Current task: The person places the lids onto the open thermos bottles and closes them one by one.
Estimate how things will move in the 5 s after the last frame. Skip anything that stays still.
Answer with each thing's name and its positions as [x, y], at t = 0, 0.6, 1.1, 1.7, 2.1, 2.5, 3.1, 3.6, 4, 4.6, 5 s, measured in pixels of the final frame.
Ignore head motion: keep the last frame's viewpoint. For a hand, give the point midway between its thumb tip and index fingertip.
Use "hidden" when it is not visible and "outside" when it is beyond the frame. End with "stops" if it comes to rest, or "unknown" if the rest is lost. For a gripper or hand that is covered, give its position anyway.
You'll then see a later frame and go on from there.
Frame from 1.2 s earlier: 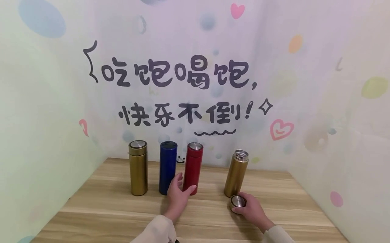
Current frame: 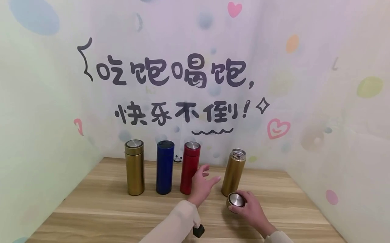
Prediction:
gold thermos bottle: [233, 173] [233, 173] [233, 173] [233, 174] [233, 175] [231, 177] [230, 178] [224, 177] [217, 176] stops
gold thermos lid with silver top: [235, 201] [244, 194] [250, 190] [249, 192] [248, 192] [247, 193] [248, 192] [246, 191] [243, 186] [238, 167] [232, 156]
left hand: [214, 170] [222, 168] [230, 168] [232, 169] [230, 168] [230, 169] [230, 169] [224, 168] [217, 166] stops
right hand: [230, 200] [241, 191] [249, 187] [247, 188] [246, 188] [245, 189] [246, 188] [244, 188] [241, 183] [237, 164] [232, 153]

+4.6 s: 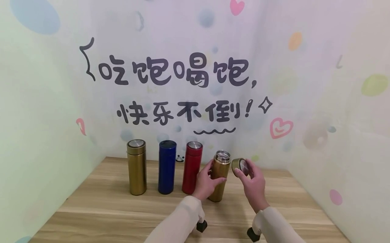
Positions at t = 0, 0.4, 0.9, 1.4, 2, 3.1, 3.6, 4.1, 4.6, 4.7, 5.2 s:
gold thermos lid with silver top: [240, 167] [234, 156] [229, 154] [225, 153] stops
right hand: [240, 164] [234, 153] [229, 149] [223, 149] [222, 148] stops

